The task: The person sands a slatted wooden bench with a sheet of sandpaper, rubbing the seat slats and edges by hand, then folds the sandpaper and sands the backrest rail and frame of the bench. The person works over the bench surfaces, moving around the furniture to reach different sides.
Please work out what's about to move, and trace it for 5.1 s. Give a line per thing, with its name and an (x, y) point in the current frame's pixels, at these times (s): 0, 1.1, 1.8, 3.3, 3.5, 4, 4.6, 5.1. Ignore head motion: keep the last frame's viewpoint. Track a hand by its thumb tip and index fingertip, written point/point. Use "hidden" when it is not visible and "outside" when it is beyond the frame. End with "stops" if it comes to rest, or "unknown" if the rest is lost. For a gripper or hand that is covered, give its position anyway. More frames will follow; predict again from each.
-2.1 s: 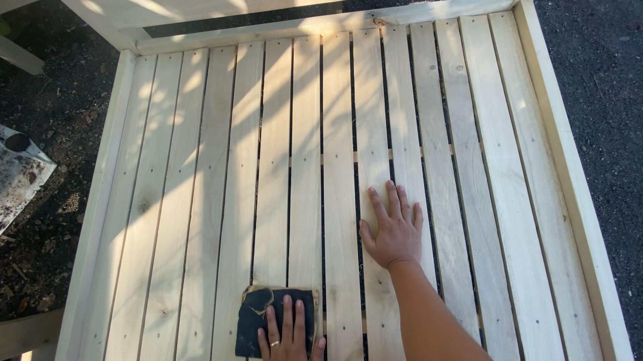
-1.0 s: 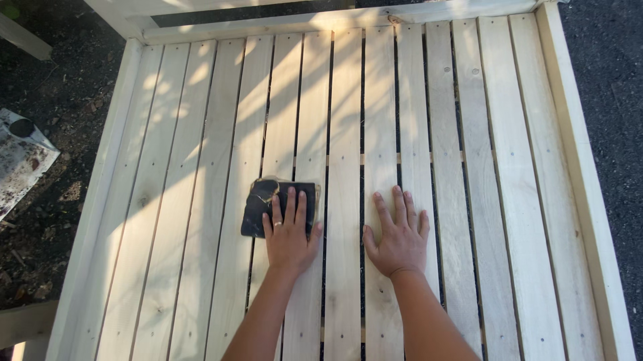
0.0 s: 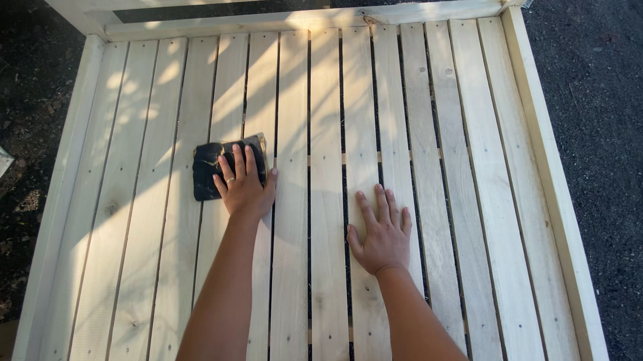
black sandpaper sheet: (229, 168) (225, 159) (239, 221) (230, 247) (245, 310) (291, 119) (294, 283) (304, 146)
left hand: (276, 173)/(246, 148) (269, 162)/(241, 141) (286, 227)/(259, 199) (278, 261)/(255, 225) (295, 322)/(274, 287) (332, 132)/(313, 106) (329, 295)/(320, 265) (339, 167)/(325, 139)
right hand: (352, 227)/(360, 192) (356, 220)/(364, 187) (356, 219)/(363, 185) (355, 219)/(363, 187) (354, 220)/(361, 187) (352, 229)/(360, 191) (364, 228)/(359, 196) (365, 230)/(359, 195)

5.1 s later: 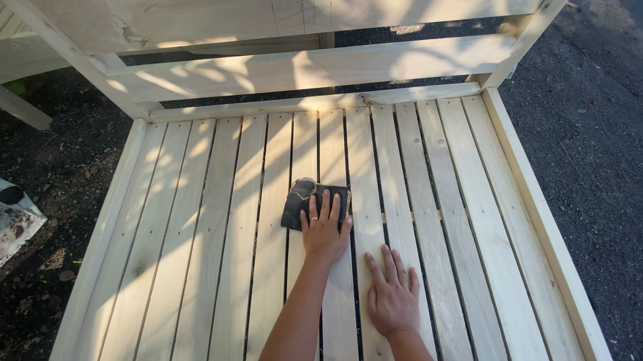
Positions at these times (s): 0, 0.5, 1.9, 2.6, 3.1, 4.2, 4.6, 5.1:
black sandpaper sheet: (315, 206) (305, 327) (261, 207) outside (255, 253) outside (246, 211) outside
left hand: (348, 224)/(335, 198) (344, 345)/(331, 313) (287, 197)/(277, 175) outside/(279, 360) (269, 214)/(251, 191) outside/(261, 331) (279, 212)/(262, 190) outside
right hand: (375, 286)/(368, 251) (374, 284)/(368, 252) (382, 282)/(376, 251) (341, 282)/(344, 252) (339, 289)/(342, 257) stops

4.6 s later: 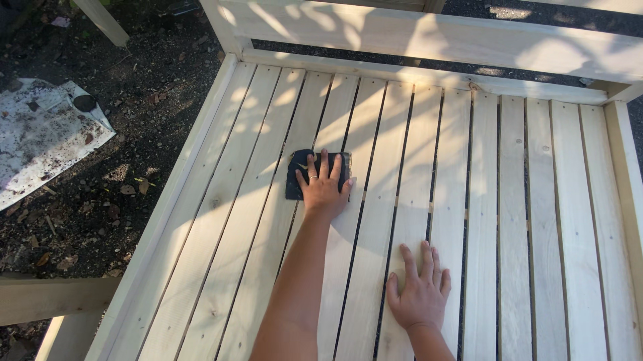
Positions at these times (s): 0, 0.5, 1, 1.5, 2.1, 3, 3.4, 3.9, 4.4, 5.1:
black sandpaper sheet: (318, 175) outside (336, 221) (322, 267) (306, 257) (333, 289) (354, 205) (334, 317) (331, 310) (380, 286)
left hand: (350, 184)/(337, 158) outside/(327, 354) (370, 204)/(363, 176) (333, 275)/(331, 255) (340, 270)/(326, 239) (362, 314)/(360, 282) (383, 222)/(378, 194) (304, 324)/(284, 297) (306, 316)/(286, 291) (316, 315)/(288, 290)
right hand: (394, 276)/(404, 246) (392, 272)/(403, 243) (392, 277)/(403, 247) (391, 276)/(402, 246) (391, 277)/(402, 247) (394, 276)/(399, 248) (396, 277)/(398, 248) (402, 265)/(404, 238) (341, 317)/(363, 270) (391, 299)/(400, 298)

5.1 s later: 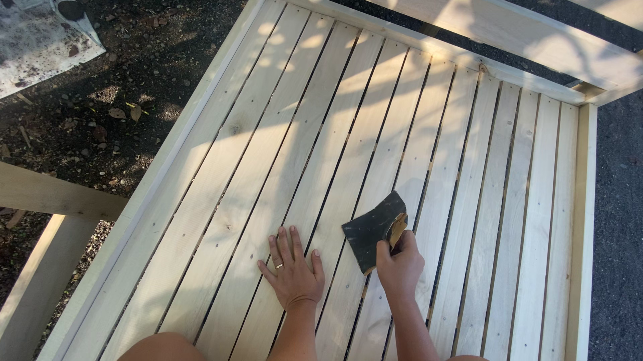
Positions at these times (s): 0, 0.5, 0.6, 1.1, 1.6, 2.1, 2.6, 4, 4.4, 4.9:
black sandpaper sheet: (376, 231) (363, 233) (353, 236) (350, 230) (356, 212) (359, 217) (360, 214) (343, 218) (427, 210) (369, 229)
right hand: (385, 241)/(392, 241) (364, 247)/(374, 251) (356, 250)/(365, 252) (347, 231)/(361, 226) (360, 228)/(366, 220) (364, 234)/(371, 223) (358, 227)/(373, 211) (356, 252)/(358, 227) (416, 222)/(435, 215) (407, 231)/(419, 215)

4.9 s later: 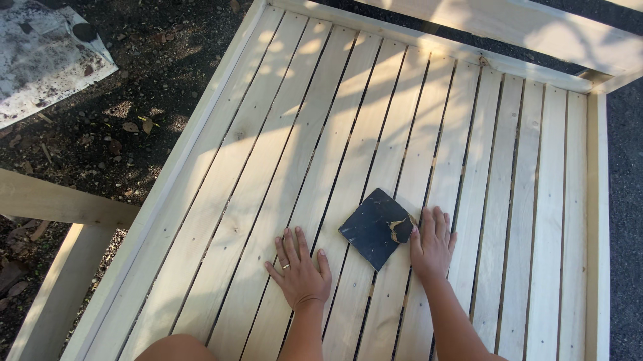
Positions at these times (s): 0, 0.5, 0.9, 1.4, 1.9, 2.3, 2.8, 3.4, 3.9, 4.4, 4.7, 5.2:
black sandpaper sheet: (378, 228) (366, 193) (317, 175) (335, 202) (351, 211) (380, 271) (418, 173) (404, 251) (430, 201) (396, 259) (393, 266) (410, 262)
left hand: (317, 254)/(295, 230) (384, 206)/(375, 176) (338, 190)/(325, 162) (350, 217)/(341, 190) (367, 231)/(361, 201) (402, 287)/(407, 263) (442, 184)/(444, 164) (428, 264)/(432, 235) (445, 229)/(456, 206) (419, 314)/(424, 282) (407, 276)/(397, 247) (426, 300)/(428, 266)
right hand: (416, 228)/(428, 211) (417, 238)/(424, 220) (411, 238)/(418, 220) (408, 244)/(417, 225) (406, 241)/(415, 222) (459, 250)/(468, 233) (470, 266)/(488, 248) (468, 266)/(486, 248) stops

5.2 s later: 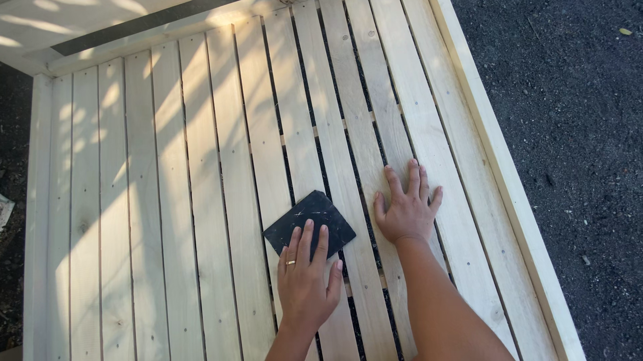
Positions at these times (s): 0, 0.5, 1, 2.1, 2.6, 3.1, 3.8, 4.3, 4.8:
black sandpaper sheet: (309, 231) (296, 112) (335, 285) (322, 199) (319, 203) (307, 143) (332, 198) (332, 198) (317, 214)
left hand: (339, 260)/(325, 226) (324, 122)/(320, 98) (363, 301)/(363, 271) (348, 219)/(345, 191) (346, 222)/(342, 192) (337, 157)/(331, 131) (317, 240)/(290, 215) (326, 233)/(298, 213) (326, 229)/(297, 210)
right hand: (381, 195)/(390, 167) (383, 200)/(391, 171) (381, 196)/(388, 169) (386, 197)/(389, 171) (386, 195)/(389, 168) (387, 195)/(390, 169) (388, 187)/(392, 161) (367, 205)/(388, 176) (325, 263)/(331, 216)

